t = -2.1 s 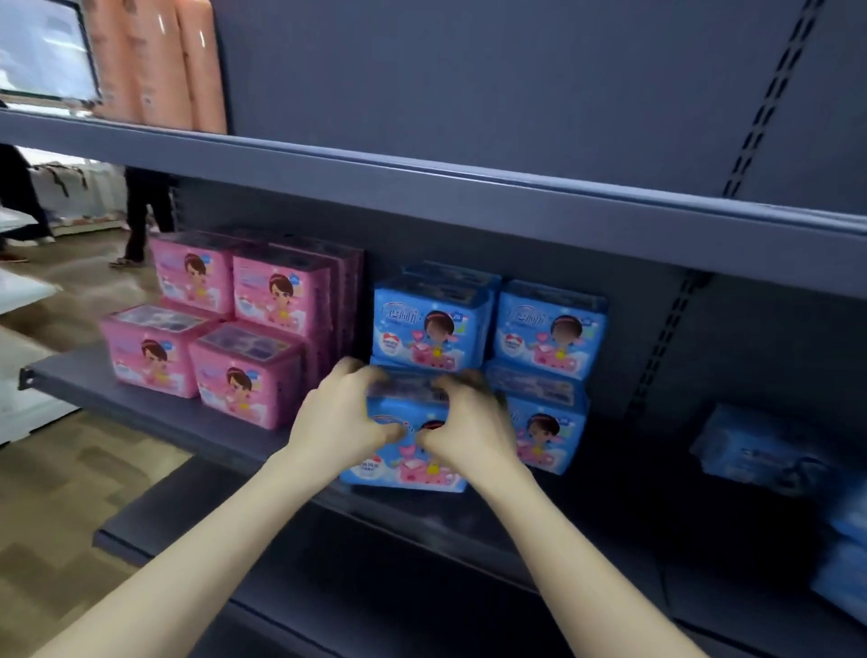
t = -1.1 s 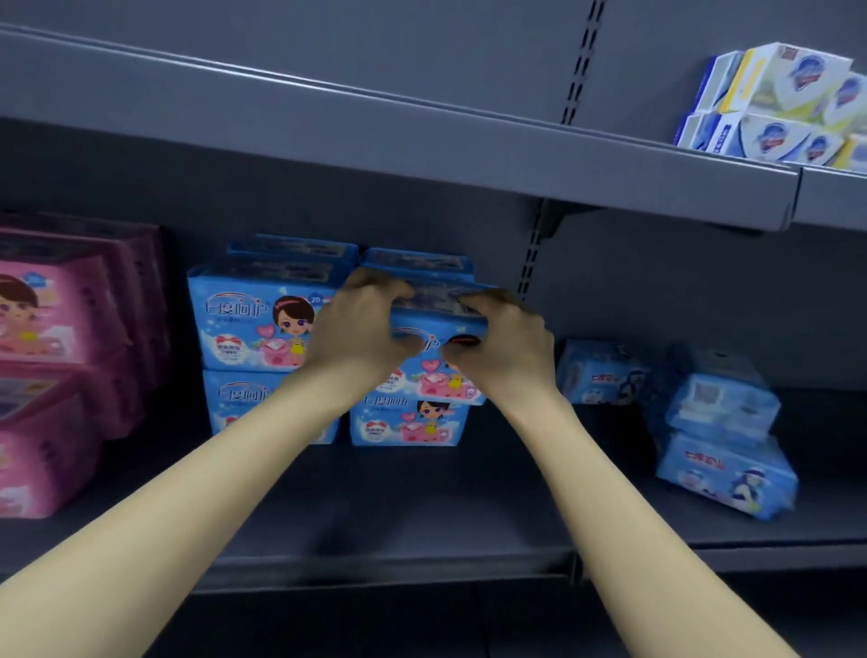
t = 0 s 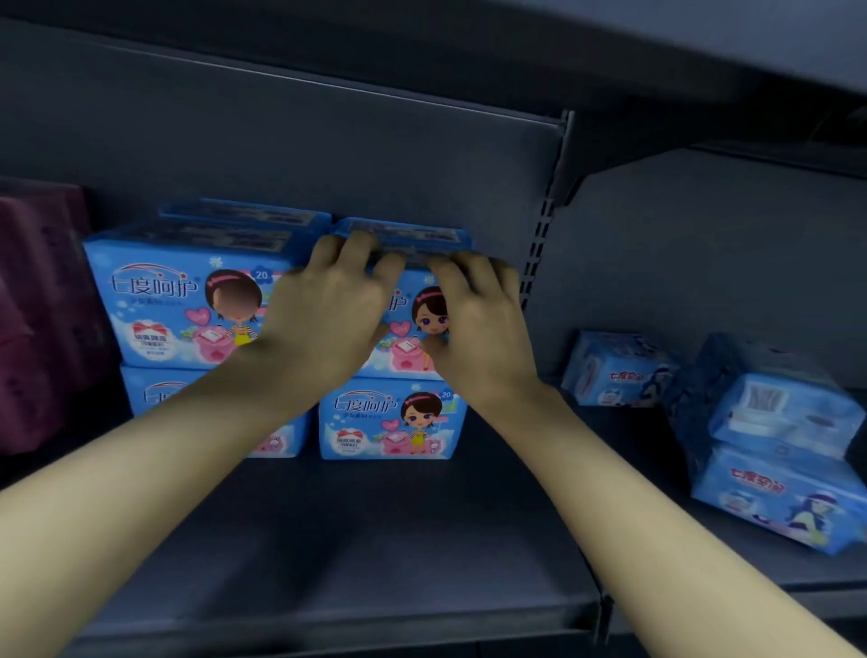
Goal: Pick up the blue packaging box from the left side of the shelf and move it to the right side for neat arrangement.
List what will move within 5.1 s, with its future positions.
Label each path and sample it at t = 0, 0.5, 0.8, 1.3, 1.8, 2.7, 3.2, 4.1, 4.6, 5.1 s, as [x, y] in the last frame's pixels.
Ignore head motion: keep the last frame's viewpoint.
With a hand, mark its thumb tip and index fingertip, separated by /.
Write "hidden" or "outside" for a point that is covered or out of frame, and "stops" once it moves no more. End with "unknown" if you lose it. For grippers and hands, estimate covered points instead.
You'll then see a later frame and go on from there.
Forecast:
left hand: [365, 344]/[372, 272] [356, 356]/[370, 278] [355, 363]/[369, 282] [343, 380]/[379, 290] [464, 530]/[481, 443] outside outside outside outside outside
right hand: [439, 333]/[431, 256] [442, 324]/[430, 251] [442, 325]/[429, 255] [455, 324]/[459, 247] [528, 481]/[542, 411] outside outside outside outside outside

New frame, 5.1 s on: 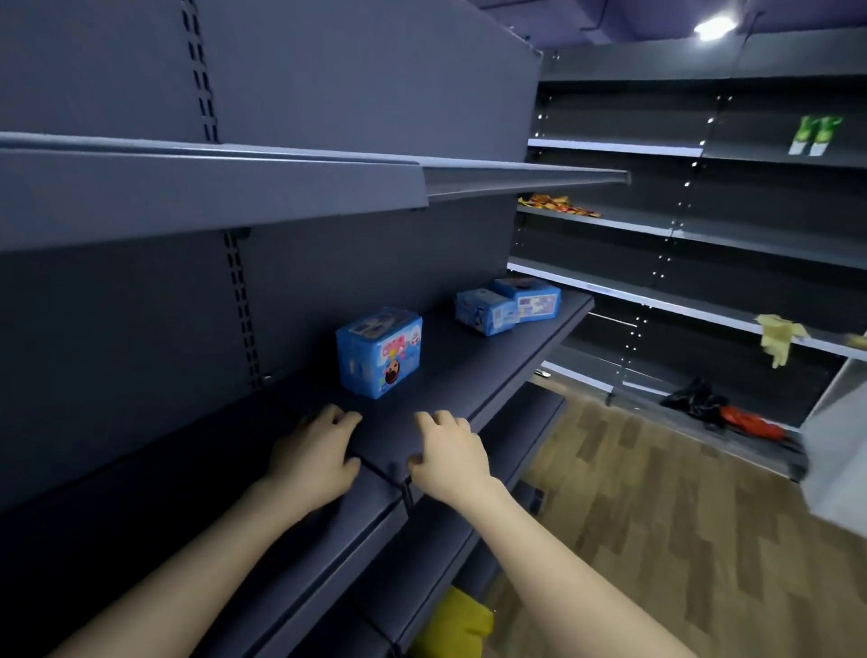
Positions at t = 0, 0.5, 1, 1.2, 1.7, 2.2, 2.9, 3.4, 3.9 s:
blue cartoon-girl pack: [379, 351] [379, 351] [384, 351] [383, 351] [377, 326] [383, 341] [344, 353] [313, 397] [306, 413]
left hand: [361, 449]/[360, 405] [372, 386]/[350, 338] [401, 368]/[361, 334] [389, 363]/[357, 334] [393, 338]/[327, 325] [407, 367]/[342, 331] [366, 382]/[286, 327] [341, 450]/[345, 352] [312, 422]/[298, 373]
right hand: [413, 455]/[418, 415] [414, 397]/[414, 359] [413, 394]/[412, 358] [411, 394]/[410, 358] [387, 358]/[383, 362] [390, 359]/[364, 370] [354, 384]/[345, 389] [313, 355]/[318, 385] [318, 425]/[318, 377]

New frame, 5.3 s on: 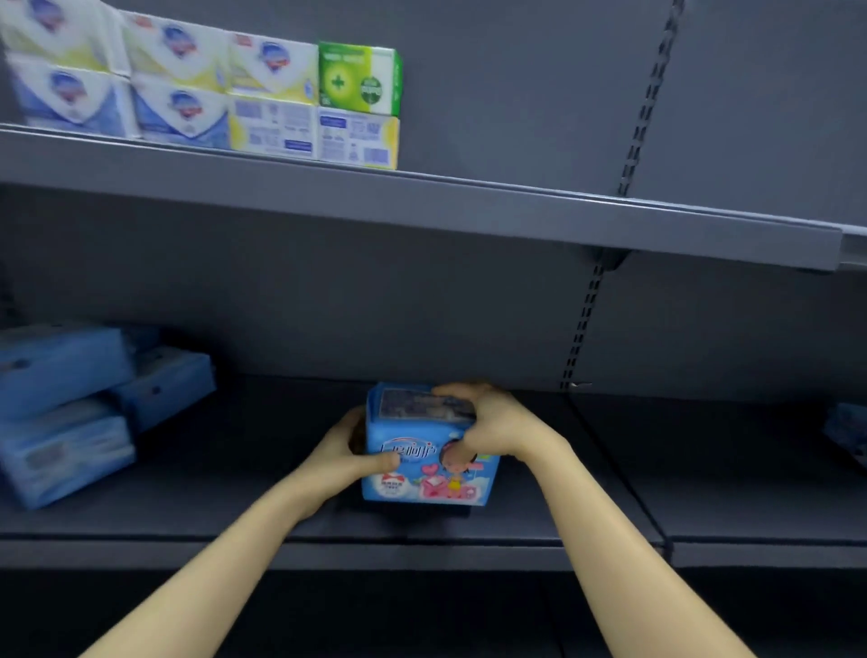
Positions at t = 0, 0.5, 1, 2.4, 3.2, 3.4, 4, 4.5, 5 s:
blue cartoon-girl pack: [431, 446] [137, 527] outside outside outside outside outside outside outside
left hand: [401, 465]/[389, 411] outside outside outside outside outside outside outside outside
right hand: [447, 460]/[430, 386] [39, 594]/[26, 483] outside outside outside outside outside outside outside

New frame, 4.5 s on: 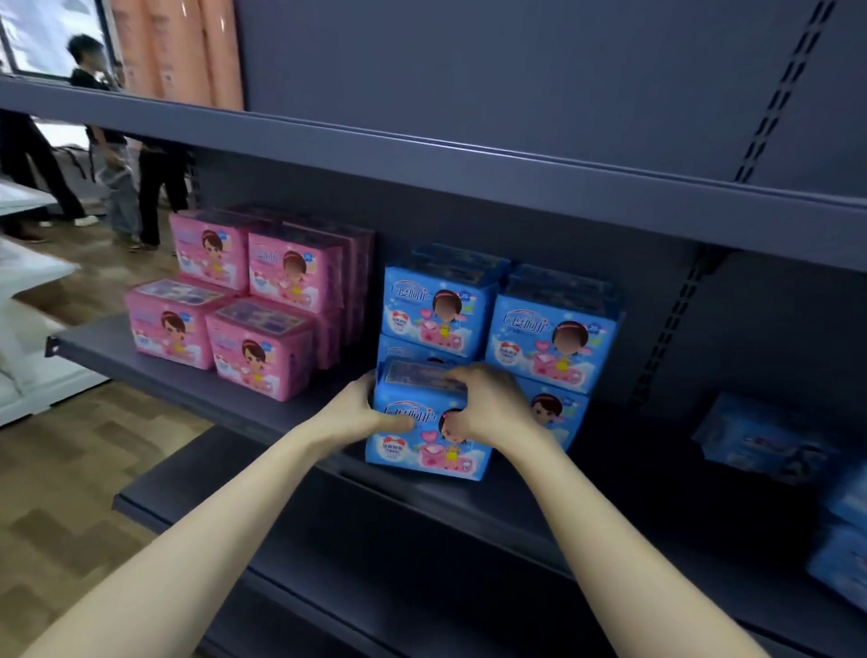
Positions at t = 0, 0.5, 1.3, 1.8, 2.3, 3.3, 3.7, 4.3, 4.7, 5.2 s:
blue cartoon-girl pack: [429, 421] [412, 410] [429, 407] [431, 404] [431, 404] [421, 404] [421, 404] hidden hidden hidden
left hand: [413, 423]/[410, 377] [371, 407]/[376, 361] [381, 399]/[383, 351] [385, 398]/[389, 351] [382, 399]/[383, 352] [438, 486]/[471, 445] [601, 578]/[635, 544] outside outside outside
right hand: [448, 422]/[441, 382] [402, 410]/[409, 369] [427, 402]/[424, 362] [427, 396]/[426, 356] [426, 397]/[426, 357] [514, 461]/[531, 426] [708, 597]/[735, 553] outside outside unknown

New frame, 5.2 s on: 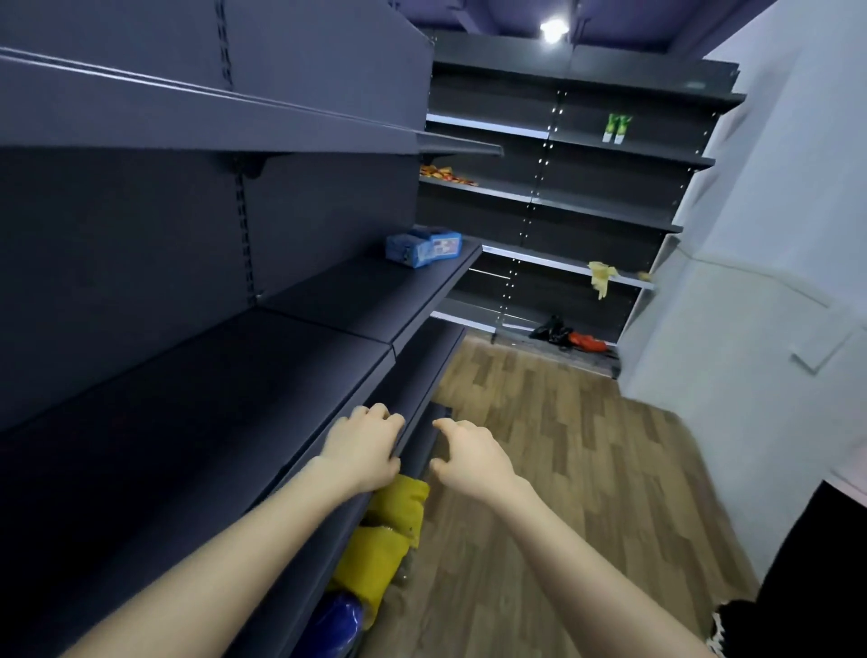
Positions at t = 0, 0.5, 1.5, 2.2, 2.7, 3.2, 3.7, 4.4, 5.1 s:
left hand: [400, 450]/[401, 414] [426, 375]/[426, 354] [482, 298]/[478, 283] [460, 260]/[457, 247] [452, 242]/[446, 232] [440, 244]/[424, 223] [438, 242]/[422, 220] [456, 234]/[432, 209] [455, 235]/[430, 212]
right hand: [434, 454]/[434, 414] [464, 383]/[468, 359] [501, 302]/[498, 289] [470, 267]/[469, 256] [464, 248]/[460, 239] [460, 243]/[456, 229] [453, 242]/[451, 237] [467, 213]/[462, 209] [464, 229]/[458, 219]

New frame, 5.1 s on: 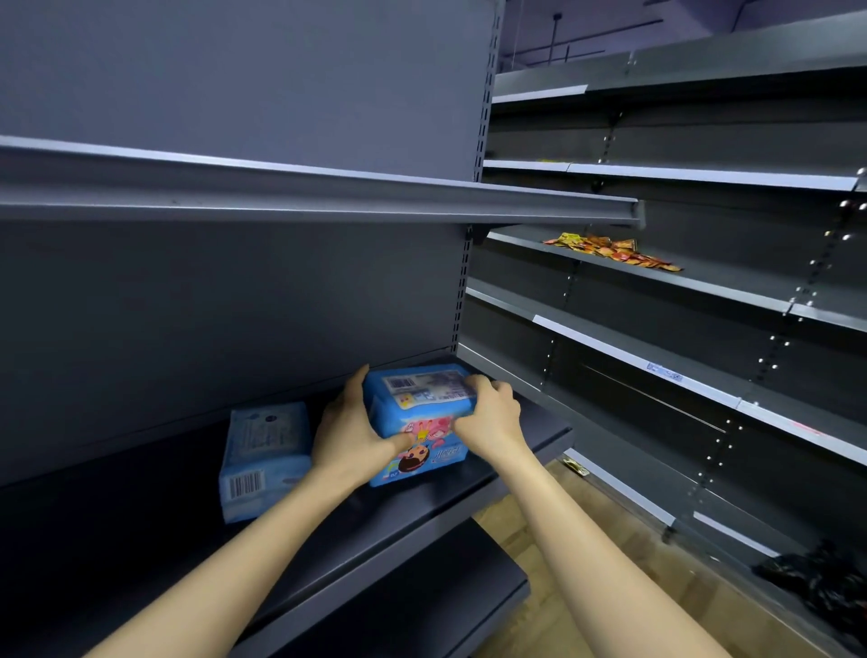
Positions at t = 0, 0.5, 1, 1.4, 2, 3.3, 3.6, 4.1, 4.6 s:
blue cartoon-girl pack: [420, 422] [428, 391] [401, 445] [408, 445] [419, 433] outside outside hidden hidden
left hand: [410, 437]/[361, 361] [442, 436]/[403, 391] [439, 467]/[442, 435] [409, 457]/[380, 391] [407, 452]/[386, 386] outside unknown
right hand: [460, 418]/[463, 380] [417, 381]/[433, 392] [429, 440]/[430, 388] [430, 446]/[430, 401] [436, 443]/[443, 388] outside unknown

